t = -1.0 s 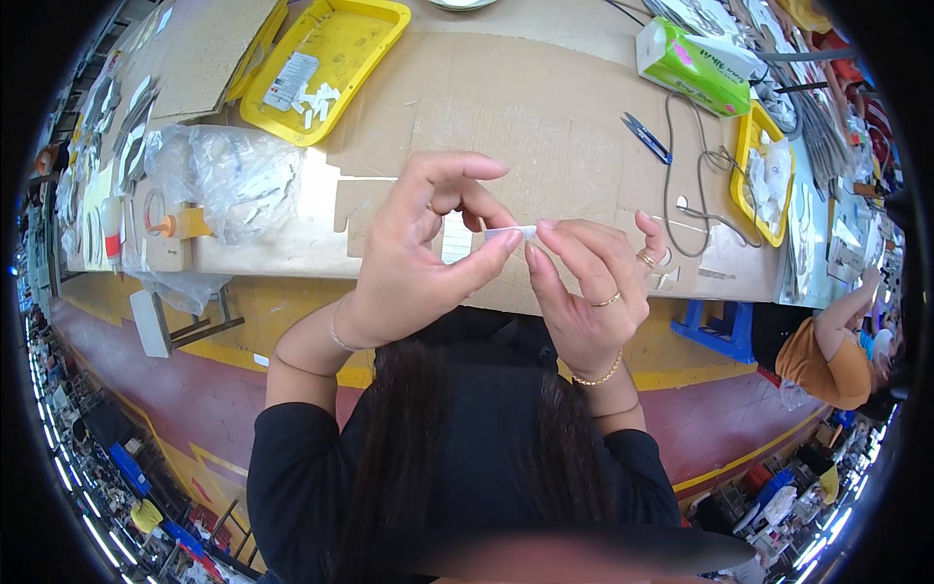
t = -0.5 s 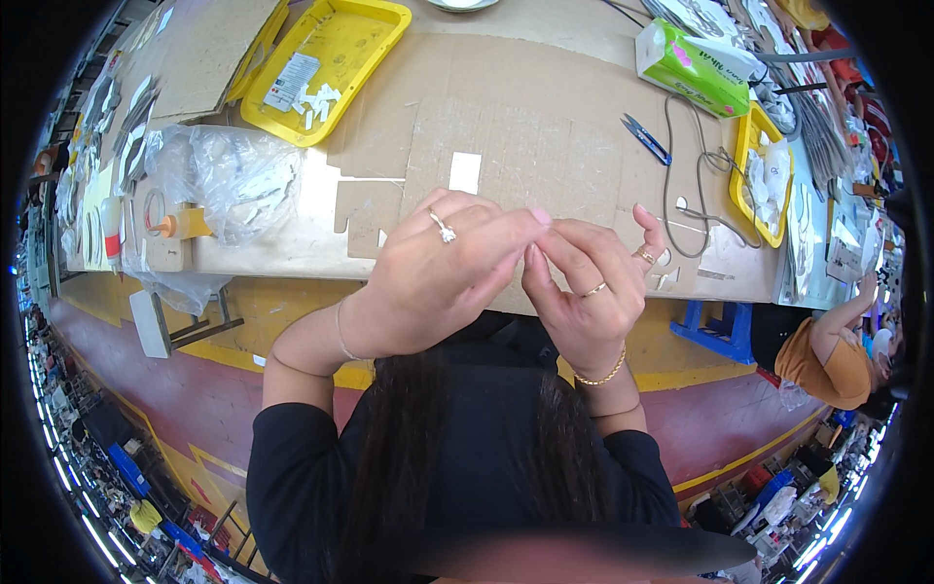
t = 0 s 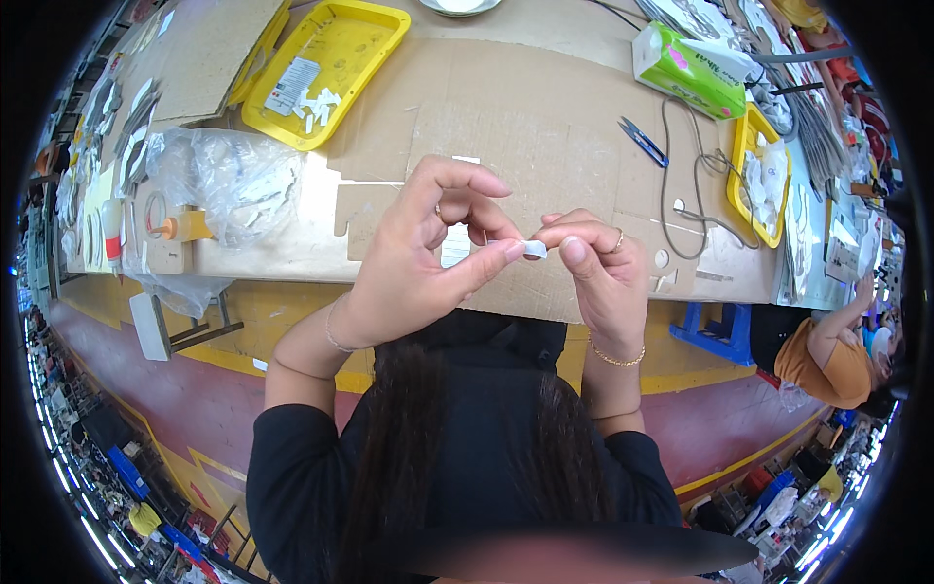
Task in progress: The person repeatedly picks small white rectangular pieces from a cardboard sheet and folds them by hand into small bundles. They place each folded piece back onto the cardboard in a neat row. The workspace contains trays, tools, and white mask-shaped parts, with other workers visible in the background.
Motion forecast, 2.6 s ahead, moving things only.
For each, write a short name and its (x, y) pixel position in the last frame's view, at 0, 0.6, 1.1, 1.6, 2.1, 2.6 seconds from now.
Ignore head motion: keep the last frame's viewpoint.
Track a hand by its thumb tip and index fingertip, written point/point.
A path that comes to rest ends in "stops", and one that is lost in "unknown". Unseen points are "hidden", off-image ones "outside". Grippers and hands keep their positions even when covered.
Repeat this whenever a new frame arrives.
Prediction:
small white rectangular strip: (531, 250) (528, 280) (529, 301) (531, 303) (514, 275) (511, 267)
left hand: (507, 260)/(492, 188) (502, 282)/(512, 221) (496, 299)/(521, 240) (497, 304)/(536, 245) (498, 277)/(500, 198) (495, 272)/(493, 191)
right hand: (553, 252)/(539, 239) (524, 298)/(544, 282) (517, 309)/(541, 301) (518, 314)/(545, 303) (524, 306)/(544, 282) (519, 282)/(532, 281)

